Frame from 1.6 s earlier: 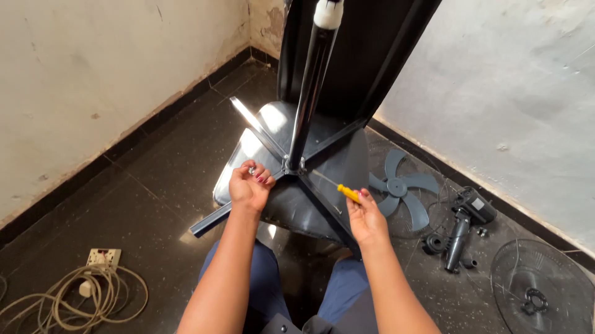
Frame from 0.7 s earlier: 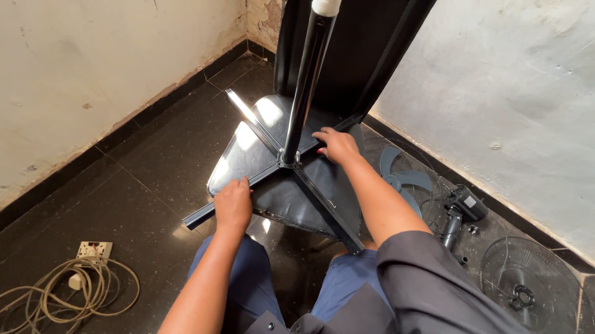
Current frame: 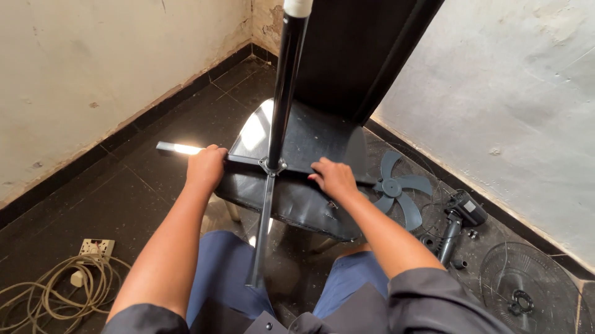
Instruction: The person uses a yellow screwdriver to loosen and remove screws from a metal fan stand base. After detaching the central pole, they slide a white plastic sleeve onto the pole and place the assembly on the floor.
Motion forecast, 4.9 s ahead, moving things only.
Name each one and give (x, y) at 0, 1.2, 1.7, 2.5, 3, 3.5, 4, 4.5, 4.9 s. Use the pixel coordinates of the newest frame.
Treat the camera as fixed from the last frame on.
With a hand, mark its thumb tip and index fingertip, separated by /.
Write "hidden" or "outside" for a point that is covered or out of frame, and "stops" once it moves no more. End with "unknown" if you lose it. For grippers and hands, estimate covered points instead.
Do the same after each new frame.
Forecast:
metal fan stand with cross base and pole: (273, 165) (290, 152) (285, 143) stops
yellow screwdriver: hidden hidden (335, 205) (325, 186) (324, 175) (331, 167) (336, 161) (341, 166) (314, 140)
small silver screw: hidden hidden (284, 178) hidden hidden (315, 163) stops
small silver screw: hidden hidden (287, 178) hidden hidden hidden (321, 163) (321, 165) hidden
left hand: (223, 157)/(224, 156) (258, 166)/(251, 163) (268, 159)/(298, 163) (270, 163)/(320, 165) (270, 162)/(313, 163) (230, 181)/(250, 182) (249, 181)/(259, 184) (261, 176)/(262, 179) (270, 161)/(263, 139)
right hand: (309, 177)/(314, 167) (300, 186)/(311, 184) (326, 175)/(325, 174) (314, 180)/(315, 174) (316, 170)/(317, 167) (317, 163)/(317, 160) (327, 160)/(325, 156) (348, 154)/(350, 143) (313, 135)/(316, 133)

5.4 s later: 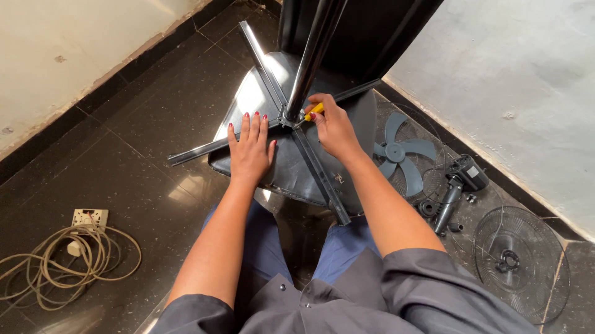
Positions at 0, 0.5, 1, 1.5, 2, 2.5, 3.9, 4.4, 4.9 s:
right hand: (313, 113)/(312, 101) (319, 112)/(318, 102) (318, 113)/(317, 104) (319, 116)/(318, 106) (306, 102)/(311, 104) (301, 118)/(298, 112) (313, 104)/(312, 96) (314, 105)/(311, 91) (314, 107)/(309, 98)

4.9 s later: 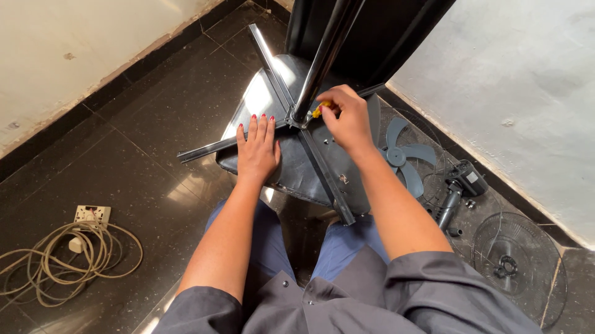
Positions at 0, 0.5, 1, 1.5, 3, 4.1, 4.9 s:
right hand: (321, 108)/(318, 99) (325, 117)/(315, 113) (320, 108)/(322, 98) (314, 109)/(313, 98) (322, 108)/(323, 96) (318, 104)/(323, 95) (320, 109)/(320, 99)

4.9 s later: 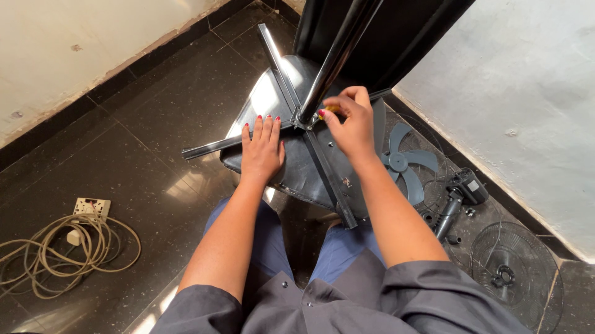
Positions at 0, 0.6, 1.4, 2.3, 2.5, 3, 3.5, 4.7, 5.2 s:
right hand: (326, 112)/(327, 103) (335, 113)/(331, 98) (341, 114)/(336, 100) (338, 115)/(331, 103) (334, 120)/(322, 109) (328, 111)/(329, 101) (341, 112)/(333, 96) (332, 111)/(338, 104) (332, 116)/(332, 104)

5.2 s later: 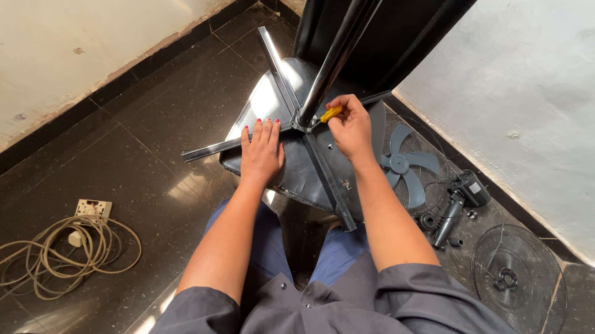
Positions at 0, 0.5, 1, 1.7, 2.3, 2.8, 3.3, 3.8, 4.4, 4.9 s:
yellow screwdriver: (326, 116) (352, 114) (318, 131) (320, 130) (354, 143) (353, 142) (357, 143) (336, 196) (307, 209) (313, 199)
small silver screw: (309, 130) (307, 129) (306, 130) (306, 130) (340, 143) (342, 135) (339, 150) stops
left hand: (280, 146)/(275, 122) (279, 146)/(274, 122) (280, 145)/(275, 122) (280, 146)/(274, 122) (279, 144)/(274, 121) (278, 144)/(274, 120) (277, 144)/(273, 120) (263, 142)/(273, 121) (250, 137)/(270, 120) (295, 151)/(281, 123)
right hand: (331, 118)/(331, 106) (338, 109)/(342, 105) (304, 130)/(312, 128) (308, 132)/(311, 127) (342, 141)/(344, 139) (341, 140)/(342, 138) (344, 141)/(344, 139) (322, 198)/(333, 190) (294, 208)/(308, 210) (297, 198)/(310, 191)

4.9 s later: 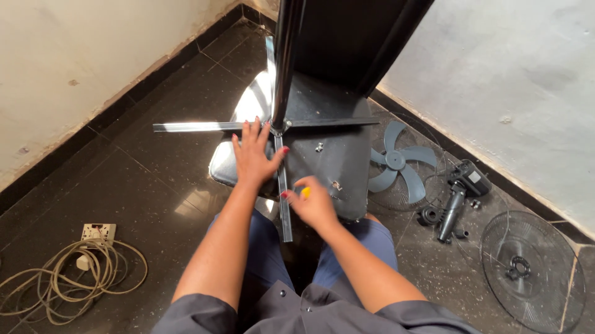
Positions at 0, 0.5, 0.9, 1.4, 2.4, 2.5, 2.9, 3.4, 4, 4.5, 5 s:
yellow screwdriver: (306, 193) (319, 118) (308, 104) (306, 104) (304, 105) (303, 105) (299, 102) (301, 103) (299, 104) (302, 105) (305, 104)
right hand: (290, 193)/(302, 186) (324, 100)/(319, 106) (304, 91)/(309, 96) (300, 89)/(307, 96) (297, 92)/(305, 98) (295, 93)/(303, 98) (292, 103)/(297, 101) (299, 90)/(305, 93) (303, 101)/(302, 91) (299, 100)/(306, 95) (309, 98)/(307, 88)

